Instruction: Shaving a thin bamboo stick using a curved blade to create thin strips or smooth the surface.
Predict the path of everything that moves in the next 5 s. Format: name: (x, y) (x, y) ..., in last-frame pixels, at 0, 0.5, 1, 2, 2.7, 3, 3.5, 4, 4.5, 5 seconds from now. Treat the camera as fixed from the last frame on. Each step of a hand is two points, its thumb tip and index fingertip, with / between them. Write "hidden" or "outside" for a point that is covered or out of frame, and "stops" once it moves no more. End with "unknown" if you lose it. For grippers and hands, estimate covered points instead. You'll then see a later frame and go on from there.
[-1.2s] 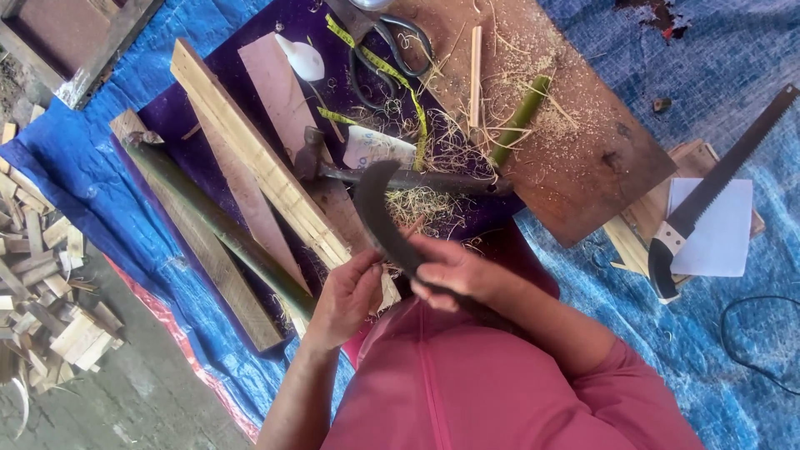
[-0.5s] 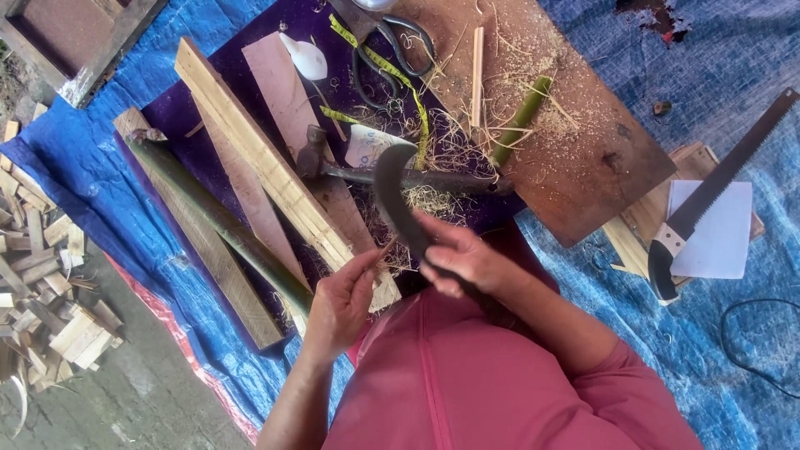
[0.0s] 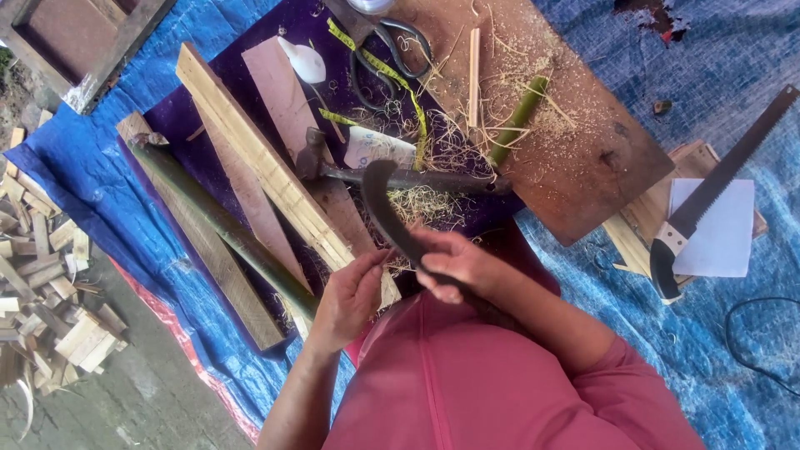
dark curved billhook blade: (408, 246) (392, 262) (389, 267) (445, 210) (399, 247) (441, 208) (449, 204) (426, 218) (414, 247) (431, 232)
thin bamboo stick: (390, 254) (392, 238) (393, 242) (383, 239) (382, 250) (378, 243) (381, 253) (391, 248) (388, 249) (399, 244)
left hand: (377, 270)/(396, 262) (377, 254)/(397, 275) (378, 261)/(387, 287) (364, 264)/(384, 283) (368, 263)/(376, 276) (364, 266)/(371, 273) (362, 279)/(375, 281) (365, 273)/(384, 282) (377, 259)/(399, 257) (388, 263)/(406, 262)
right hand: (425, 262)/(398, 231) (409, 277)/(382, 229) (403, 283)/(376, 239) (452, 227)/(432, 181) (411, 258)/(387, 220) (447, 225)/(432, 172) (454, 215)/(438, 169) (437, 231)/(412, 192) (432, 269)/(400, 209) (444, 259)/(427, 192)

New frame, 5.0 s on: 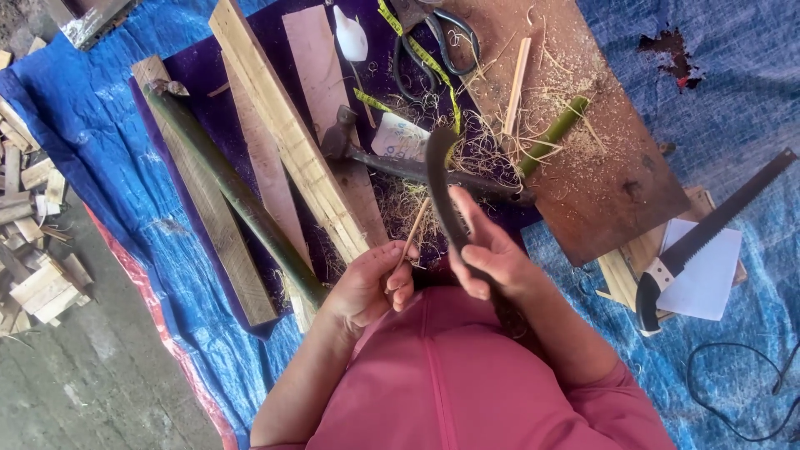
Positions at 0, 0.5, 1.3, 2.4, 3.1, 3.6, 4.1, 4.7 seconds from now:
dark curved billhook blade: (451, 225) (480, 209) (404, 261) (423, 235) (411, 246) (421, 235) (417, 242) (411, 246)
thin bamboo stick: (411, 234) (412, 236) (407, 232) (389, 236) (393, 240) (397, 243) (393, 246) (401, 250)
left hand: (398, 251)/(416, 252) (400, 253)/(418, 256) (388, 254)/(398, 266) (379, 242)/(395, 259) (383, 247)/(400, 236) (381, 257)/(400, 243) stops
right hand: (462, 254)/(452, 184) (486, 228)/(483, 169) (417, 276)/(393, 224) (432, 257)/(414, 199) (422, 267)/(425, 199) (432, 255)/(412, 205) (428, 260)/(406, 215) (422, 265)/(397, 224)

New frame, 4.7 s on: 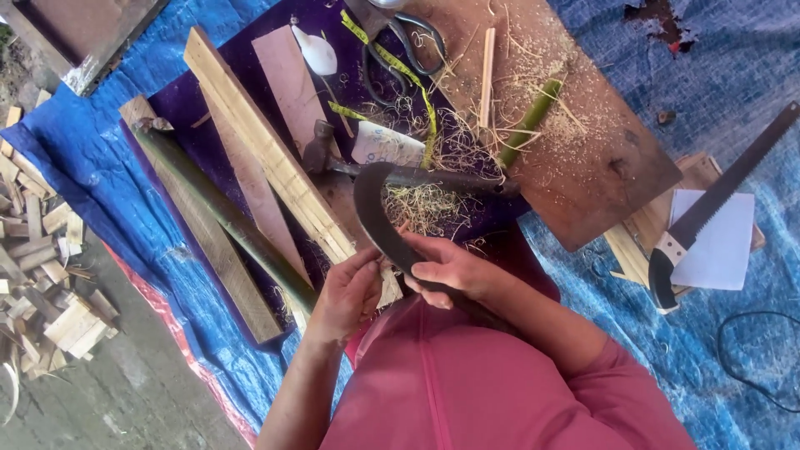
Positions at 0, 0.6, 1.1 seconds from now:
dark curved billhook blade: (400, 254) (414, 236) (398, 253)
left hand: (374, 266)/(393, 247) (372, 295)/(401, 268) (371, 269)/(387, 275)
right hand: (412, 272)/(385, 233) (428, 261)/(407, 221) (415, 271)/(386, 237)

